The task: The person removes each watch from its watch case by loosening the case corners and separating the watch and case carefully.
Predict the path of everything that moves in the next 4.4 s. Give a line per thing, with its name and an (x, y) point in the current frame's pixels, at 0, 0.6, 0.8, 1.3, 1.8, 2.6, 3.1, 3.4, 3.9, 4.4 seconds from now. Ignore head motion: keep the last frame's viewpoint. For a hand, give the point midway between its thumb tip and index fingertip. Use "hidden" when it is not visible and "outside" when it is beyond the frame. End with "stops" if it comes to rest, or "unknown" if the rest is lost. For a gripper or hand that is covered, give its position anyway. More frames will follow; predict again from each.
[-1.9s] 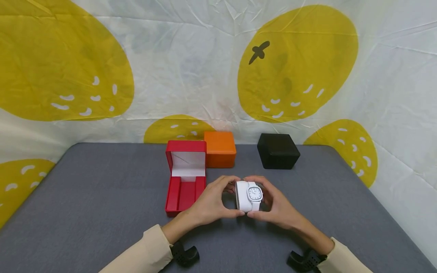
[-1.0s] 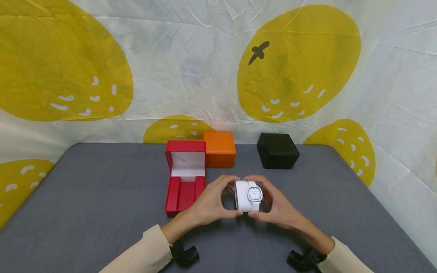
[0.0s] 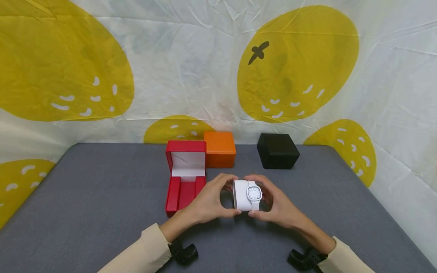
white wristwatch: (254, 194) (258, 194) (257, 196) (258, 196) (259, 194) (262, 190) (274, 190) (278, 192) (280, 192) (274, 191)
white watch cushion: (242, 196) (241, 194) (241, 193) (241, 192) (238, 187) (219, 176) (208, 181) (205, 182) (200, 183) (199, 177)
left hand: (243, 196) (241, 194) (241, 194) (240, 193) (238, 189) (219, 178) (208, 183) (205, 184) (200, 185) (198, 179)
right hand: (252, 196) (256, 194) (255, 196) (258, 198) (259, 196) (264, 193) (275, 192) (279, 193) (283, 198) (276, 196)

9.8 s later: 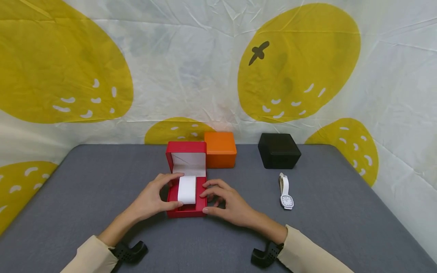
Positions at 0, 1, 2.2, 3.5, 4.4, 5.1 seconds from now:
left hand: (186, 190) (188, 191) (188, 193) (187, 191) (174, 188) (179, 195)

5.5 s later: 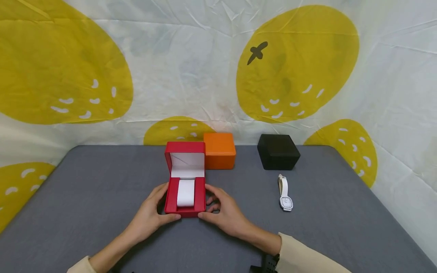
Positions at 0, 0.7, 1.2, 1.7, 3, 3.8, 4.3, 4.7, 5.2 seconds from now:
white watch cushion: (186, 193) (176, 187) (167, 179) (166, 171) (162, 164) (162, 159) stops
red watch box: (186, 177) (177, 171) (168, 163) (167, 156) (164, 150) (163, 146) stops
left hand: (180, 199) (170, 194) (162, 184) (160, 176) (155, 168) (155, 164) (154, 164) (152, 164) (156, 158)
right hand: (205, 201) (196, 195) (188, 184) (185, 177) (179, 168) (178, 164) (179, 166) (181, 167) (197, 167)

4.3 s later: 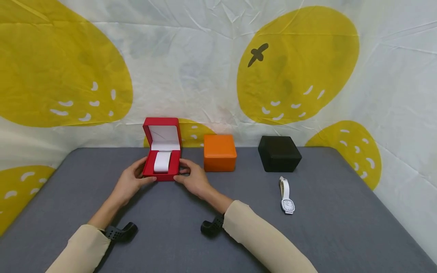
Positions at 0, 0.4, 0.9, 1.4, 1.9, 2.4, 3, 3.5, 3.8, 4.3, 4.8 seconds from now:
left hand: (154, 167) (153, 166) (156, 160) (187, 163) (200, 162) (204, 159) (208, 158) (211, 157) (211, 155) (211, 156) (205, 159)
right hand: (180, 168) (181, 170) (197, 170) (218, 165) (233, 159) (237, 158) (235, 157) (234, 156) (234, 156) (234, 156) (230, 160)

